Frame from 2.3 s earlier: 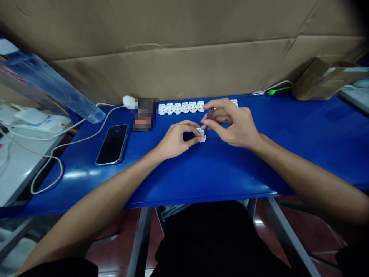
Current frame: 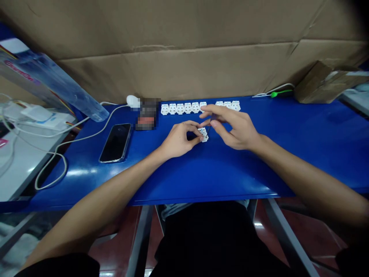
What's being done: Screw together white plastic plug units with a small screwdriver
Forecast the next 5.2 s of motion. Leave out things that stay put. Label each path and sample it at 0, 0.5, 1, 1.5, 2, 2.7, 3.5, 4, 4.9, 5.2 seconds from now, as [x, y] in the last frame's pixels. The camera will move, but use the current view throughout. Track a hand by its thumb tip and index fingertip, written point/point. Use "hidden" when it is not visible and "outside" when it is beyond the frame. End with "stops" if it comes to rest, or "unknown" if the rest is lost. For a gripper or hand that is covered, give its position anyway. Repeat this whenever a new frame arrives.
right hand: [211, 124]/[199, 110] [210, 124]/[200, 108] [209, 121]/[203, 107] [208, 123]/[200, 114] [210, 122]/[203, 113] [211, 125]/[205, 116] [209, 120]/[204, 112] [206, 117]/[205, 110] [210, 120]/[204, 113] [209, 116]/[204, 109]

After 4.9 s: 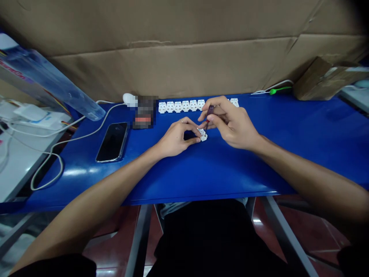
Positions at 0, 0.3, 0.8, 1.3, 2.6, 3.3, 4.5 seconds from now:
small purple-handled screwdriver: [209, 114] [210, 113] [210, 112] [224, 101] [220, 106] [216, 111] [206, 116]
left hand: [200, 139]/[202, 137] [199, 138]/[201, 137] [200, 137]/[201, 136] [197, 138]/[199, 135] [200, 129]/[198, 129] [200, 131]/[200, 132] [200, 139]/[201, 136]
right hand: [208, 118]/[201, 111] [206, 114]/[201, 107] [204, 114]/[203, 108] [219, 101]/[219, 95] [224, 100]/[227, 96] [213, 120]/[211, 94] [203, 123]/[202, 102]

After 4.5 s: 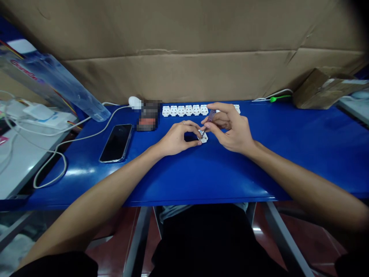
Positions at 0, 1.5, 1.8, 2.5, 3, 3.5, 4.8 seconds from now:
right hand: [206, 127]/[206, 107] [207, 127]/[204, 107] [207, 127]/[202, 110] [204, 127]/[206, 110] [208, 126]/[200, 110] [206, 129]/[197, 111] [209, 125]/[197, 109]

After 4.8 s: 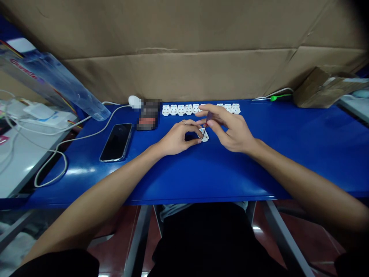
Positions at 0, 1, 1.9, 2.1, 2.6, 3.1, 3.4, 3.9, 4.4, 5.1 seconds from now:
right hand: [208, 124]/[197, 108] [208, 123]/[200, 112] [204, 128]/[204, 114] [207, 126]/[199, 113] [204, 127]/[203, 114] [205, 127]/[200, 115] [204, 127]/[203, 115] [205, 127]/[202, 121] [205, 125]/[204, 118] [207, 124]/[203, 117]

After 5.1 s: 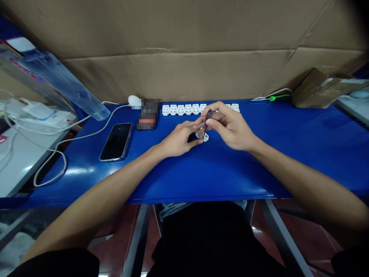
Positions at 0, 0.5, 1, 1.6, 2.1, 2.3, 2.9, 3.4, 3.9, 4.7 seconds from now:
small purple-handled screwdriver: [208, 118] [209, 117] [209, 117] hidden hidden hidden hidden [227, 99] [227, 115] hidden
white plastic plug unit: [204, 136] [202, 136] [202, 136] [205, 135] [214, 104] [213, 105] [211, 108] stops
white plastic plug unit: [219, 106] [219, 106] [219, 106] [219, 106] [219, 106] [219, 106] [218, 108] [221, 107] [212, 140] [205, 137]
left hand: [204, 141]/[204, 139] [202, 140]/[202, 139] [201, 139]/[201, 139] [193, 133]/[196, 123] [193, 135]/[196, 120] [194, 135]/[197, 119] [194, 136]/[197, 120] [194, 136]/[198, 121] [197, 137]/[201, 130] [201, 143]/[210, 141]
right hand: [206, 123]/[203, 117] [207, 121]/[203, 114] [206, 119]/[204, 113] [210, 141]/[198, 129] [215, 112]/[211, 103] [214, 110]/[211, 103] [222, 108]/[217, 102] [223, 105]/[221, 104] [219, 121]/[213, 121] [221, 118]/[218, 121]

